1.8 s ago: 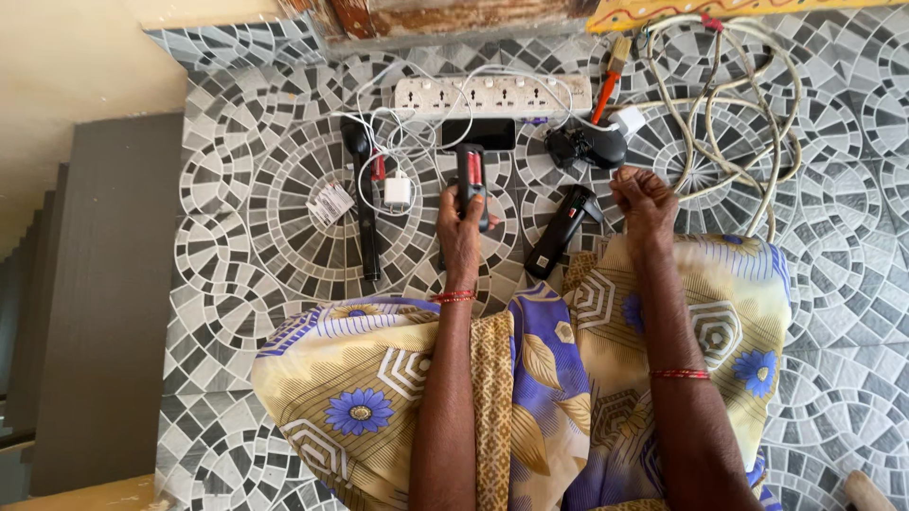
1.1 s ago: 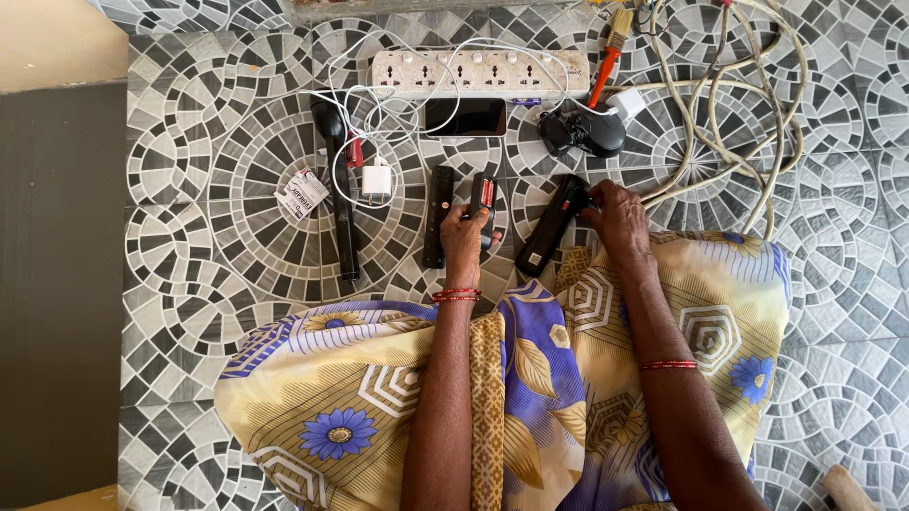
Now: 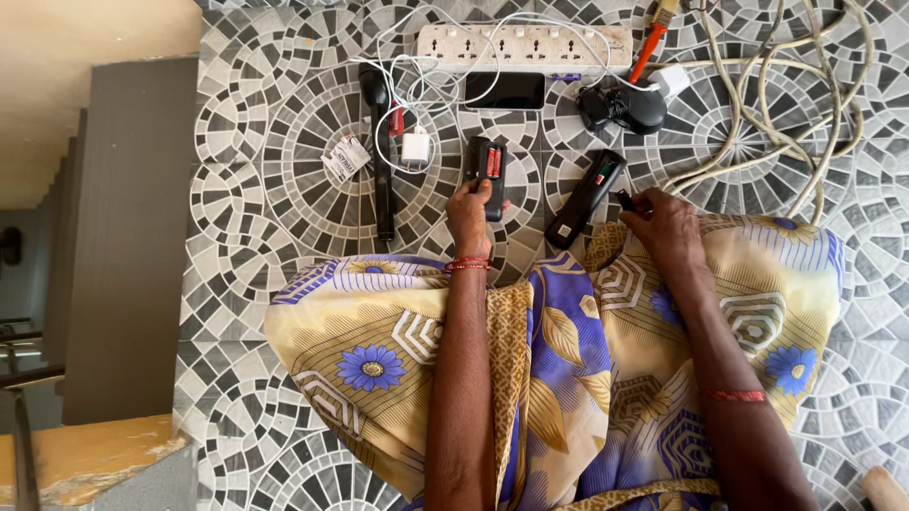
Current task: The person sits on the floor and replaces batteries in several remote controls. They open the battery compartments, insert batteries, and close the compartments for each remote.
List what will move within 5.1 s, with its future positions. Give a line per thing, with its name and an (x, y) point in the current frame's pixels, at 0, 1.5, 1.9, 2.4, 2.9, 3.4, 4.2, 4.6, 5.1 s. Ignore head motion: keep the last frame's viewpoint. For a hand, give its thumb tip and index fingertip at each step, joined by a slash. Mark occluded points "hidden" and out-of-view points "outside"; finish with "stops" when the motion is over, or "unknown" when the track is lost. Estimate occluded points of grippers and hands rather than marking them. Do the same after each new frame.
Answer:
large black remote: (585, 199) (585, 199) (575, 181) (578, 182) (568, 186) (564, 186) (536, 150) (531, 156) (545, 148)
black battery cover: (626, 202) (614, 203) (603, 199) (606, 193) (604, 167) (594, 154) (578, 121) (572, 127) (583, 109)
left hand: (486, 181)/(491, 181) (504, 206)/(495, 181) (571, 204)/(547, 199) (573, 217)/(554, 199) (564, 216)/(544, 185) (569, 203)/(550, 178) (566, 173)/(538, 147) (566, 181)/(543, 157) (567, 170)/(539, 149)
right hand: (621, 217)/(630, 204) (511, 178)/(515, 172) (610, 192)/(618, 187) (598, 202)/(614, 191) (604, 181)/(606, 156) (608, 161)/(592, 137) (632, 121)/(579, 105) (624, 127)/(573, 110) (591, 122)/(589, 75)

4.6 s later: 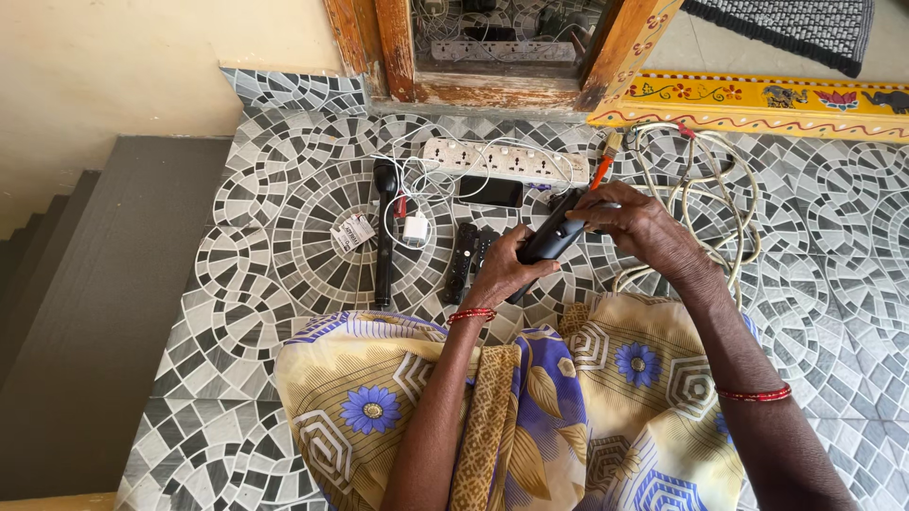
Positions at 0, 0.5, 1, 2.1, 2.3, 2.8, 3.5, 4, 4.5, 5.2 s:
large black remote: (554, 229) (556, 226) (563, 222) (562, 225) (562, 227) (566, 230) (552, 241) (543, 256) (529, 264) (514, 268)
black battery cover: (571, 221) (576, 213) (584, 207) (577, 213) (577, 220) hidden hidden hidden hidden hidden
left hand: (559, 268)/(539, 250) (559, 261)/(535, 244) (566, 257)/(541, 240) (568, 261)/(545, 247) (570, 262)/(546, 249) (572, 262)/(547, 250) (553, 247)/(538, 262) (549, 273)/(533, 277) (495, 286)/(487, 271) (477, 268)/(461, 264)
right hand: (605, 229)/(568, 212) (579, 225)/(576, 192) (596, 209)/(598, 190) (592, 208)/(590, 197) (594, 206)/(591, 200) (595, 213)/(598, 184) (577, 229)/(569, 216) (545, 263)/(543, 268) (543, 246)/(519, 254) (521, 259)/(526, 258)

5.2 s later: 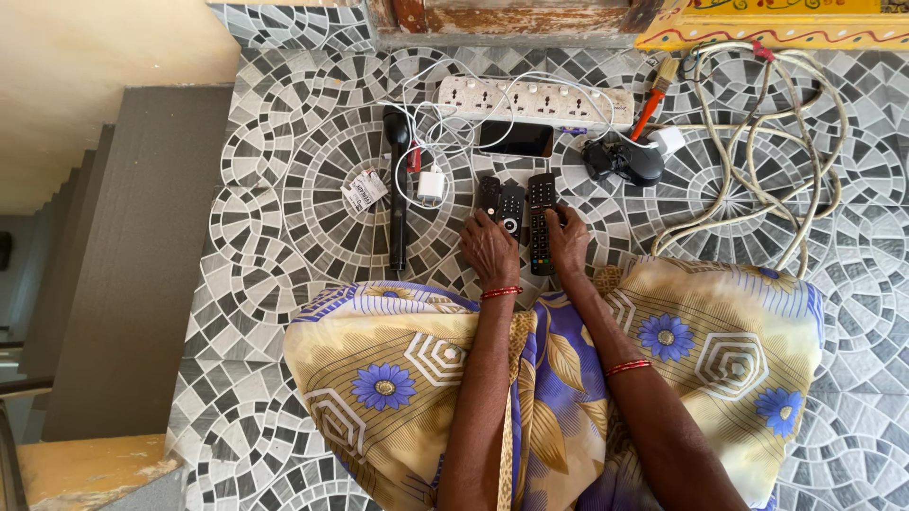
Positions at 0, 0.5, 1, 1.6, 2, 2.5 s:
left hand: (500, 223)/(482, 219) (513, 227)/(494, 218) (562, 291)/(559, 295) (572, 271)/(552, 270) (582, 258)/(570, 252) (578, 250)/(566, 249)
right hand: (549, 211)/(556, 208) (550, 211)/(558, 206) (584, 235)/(585, 227) (677, 170)/(679, 164) (599, 205)/(603, 161) (623, 188)/(631, 175)

